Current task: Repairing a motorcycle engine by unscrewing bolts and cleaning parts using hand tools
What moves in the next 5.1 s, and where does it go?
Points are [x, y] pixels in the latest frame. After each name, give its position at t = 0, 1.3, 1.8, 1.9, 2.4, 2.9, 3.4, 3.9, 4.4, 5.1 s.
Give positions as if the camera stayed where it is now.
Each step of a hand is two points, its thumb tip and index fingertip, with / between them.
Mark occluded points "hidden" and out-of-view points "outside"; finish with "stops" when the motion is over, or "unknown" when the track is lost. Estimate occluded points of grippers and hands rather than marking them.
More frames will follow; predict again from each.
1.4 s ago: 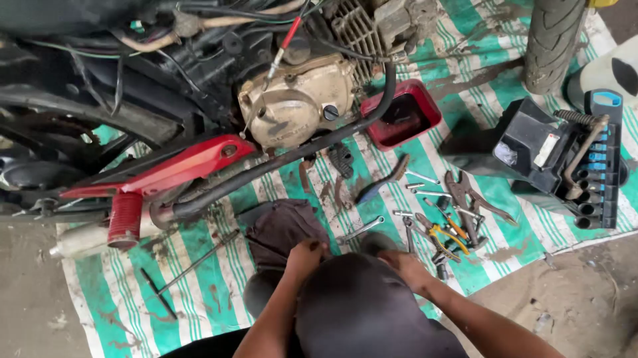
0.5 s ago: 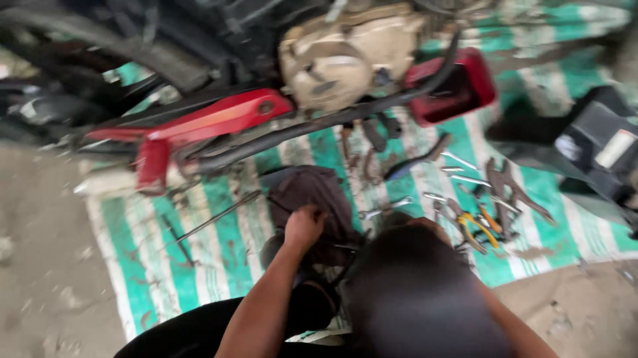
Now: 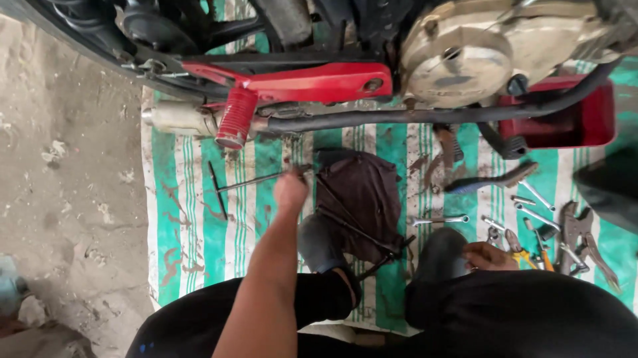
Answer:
black T-handle socket wrench: [347, 214] [392, 248] [399, 231] [394, 226] [414, 212] [428, 182] [423, 175] [421, 175] [417, 190] [416, 183]
left hand: [299, 179]/[299, 181] [414, 235]/[400, 232] [396, 241]/[409, 227] [386, 192]/[400, 181] [416, 150]/[407, 146] [430, 125]/[430, 131] [428, 119]/[424, 120] [423, 111]/[428, 118] [391, 260]/[386, 259] [415, 265]/[405, 258]
right hand: [466, 255]/[464, 250] [618, 237]/[611, 219] [447, 269]/[448, 241] [435, 268]/[436, 233] [417, 282]/[425, 267] [412, 224]/[425, 221] [403, 226]/[418, 216] [409, 243]/[424, 238] [411, 269]/[430, 256] [419, 265]/[436, 260]

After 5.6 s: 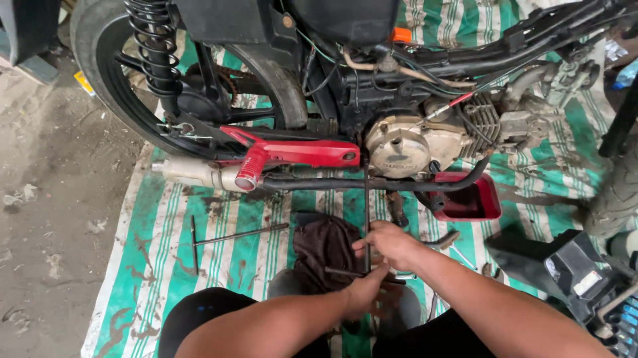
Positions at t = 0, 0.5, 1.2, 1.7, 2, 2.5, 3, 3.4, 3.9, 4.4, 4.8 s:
black T-handle socket wrench: [367, 221] [368, 220] [372, 226] [374, 227] [376, 229] [373, 231] [374, 233] [374, 232] [372, 231] [371, 234] [380, 214]
left hand: [387, 269]/[392, 281] [375, 200]/[365, 198] [382, 204]/[368, 198] [380, 202]/[366, 194] [380, 195]/[367, 193] [379, 200]/[367, 194] [374, 201]/[363, 195] [378, 199]/[364, 191] [375, 205]/[367, 187] [371, 200]/[369, 194] [385, 180]/[376, 174]
right hand: [368, 242]/[363, 238] [358, 237]/[364, 231] [369, 236]/[368, 230] [370, 241]/[370, 227] [367, 237]/[369, 232] [366, 237]/[368, 232] [369, 241]/[367, 233] [361, 241]/[365, 236] [357, 240]/[365, 234] [366, 247]/[365, 240] [370, 233]/[369, 226]

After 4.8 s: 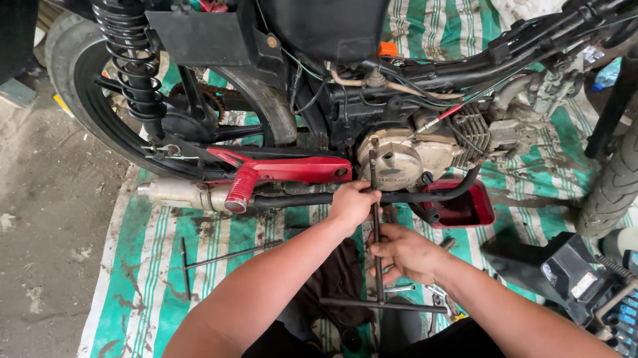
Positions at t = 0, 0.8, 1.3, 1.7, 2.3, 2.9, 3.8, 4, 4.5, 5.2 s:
black T-handle socket wrench: [377, 227] [379, 217] [383, 214] [386, 211] [385, 212] [381, 212] [362, 222] [369, 221] [375, 218] [377, 224]
left hand: [381, 193]/[371, 186] [373, 171]/[368, 169] [373, 168]/[375, 169] [374, 181]/[367, 189] [474, 302]/[439, 282] [400, 224]/[381, 217] [372, 206]/[371, 208] [375, 195]/[375, 205] [370, 192]/[378, 191] [376, 195]/[371, 190]
right hand: [369, 248]/[367, 239] [395, 232]/[373, 237] [379, 267]/[373, 239] [385, 255]/[377, 230] [385, 270]/[377, 258] [395, 270]/[392, 238] [377, 247]/[363, 231] [374, 247]/[361, 234] [384, 245]/[368, 233] [375, 243]/[375, 239]

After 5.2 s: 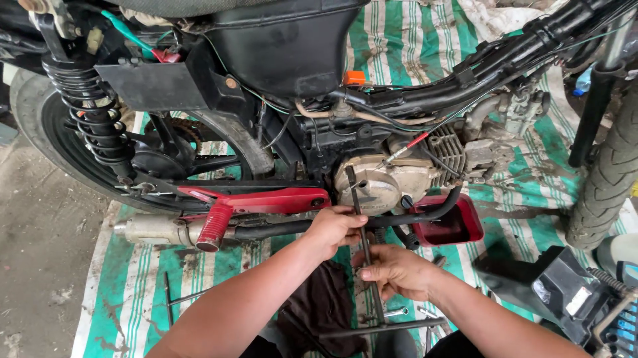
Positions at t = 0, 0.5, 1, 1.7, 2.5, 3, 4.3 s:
black T-handle socket wrench: [365, 249] [365, 248] [364, 250] [437, 268] [437, 255] [436, 257] [444, 260]
left hand: [363, 219]/[359, 212] [359, 217]/[355, 209] [356, 216]/[359, 211] [435, 239]/[437, 239] [438, 239]/[431, 233] [436, 238]/[432, 233] [440, 238]/[436, 236]
right hand: [363, 271]/[363, 266] [359, 274]/[359, 270] [360, 275]/[357, 271] [438, 300]/[439, 297] [437, 284]/[437, 280] [437, 284]/[438, 280] [462, 337]/[479, 329]

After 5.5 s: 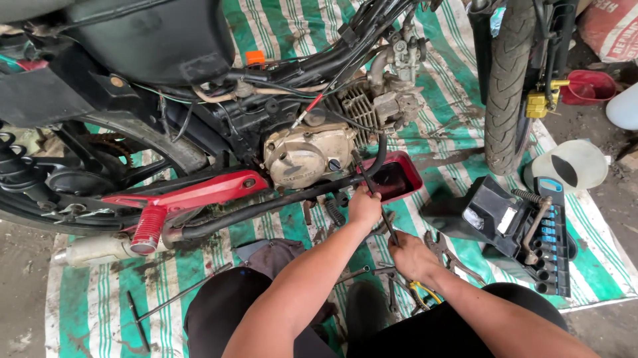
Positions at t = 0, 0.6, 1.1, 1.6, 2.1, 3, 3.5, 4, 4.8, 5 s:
black T-handle socket wrench: [383, 215] [380, 209] [378, 207] [378, 204] [376, 209] [376, 208] [383, 204] stops
left hand: [378, 193]/[372, 191] [376, 185]/[367, 186] [414, 251]/[382, 249] [398, 263]/[387, 253] [406, 266]/[389, 256] [371, 201]/[367, 208] [381, 189]/[378, 192] [377, 186]/[376, 191] [372, 184]/[370, 187] [372, 188]/[370, 188]
right hand: [392, 248]/[390, 251] [386, 236]/[385, 244] [383, 241]/[389, 249] [395, 241]/[404, 241] [390, 253]/[394, 251] [378, 223]/[379, 209] [386, 219]/[380, 210] [382, 220]/[374, 211] [379, 209]/[372, 205] [378, 216]/[372, 207]

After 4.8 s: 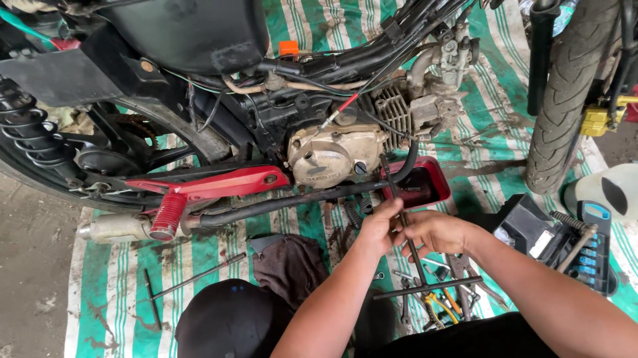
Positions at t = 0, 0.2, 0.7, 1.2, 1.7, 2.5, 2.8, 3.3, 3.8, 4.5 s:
black T-handle socket wrench: [404, 223] [403, 223] [401, 225] [403, 224] [402, 228] [403, 224] [406, 233] [380, 230] [379, 227] [394, 247]
left hand: [398, 202]/[395, 204] [397, 205]/[395, 204] [391, 201]/[394, 201] [389, 199]/[390, 199] [393, 195]/[394, 198] [389, 197]/[393, 198] [400, 202]/[397, 199] [375, 200]/[375, 208] [374, 199]/[371, 207] [391, 217]/[390, 229]
right hand: [404, 232]/[397, 226] [403, 239]/[396, 226] [403, 236]/[395, 223] [404, 237]/[392, 219] [395, 231]/[395, 216] [400, 230]/[398, 213] [405, 241]/[398, 227] [377, 235]/[373, 225] [374, 231]/[374, 222] [412, 294]/[424, 289]

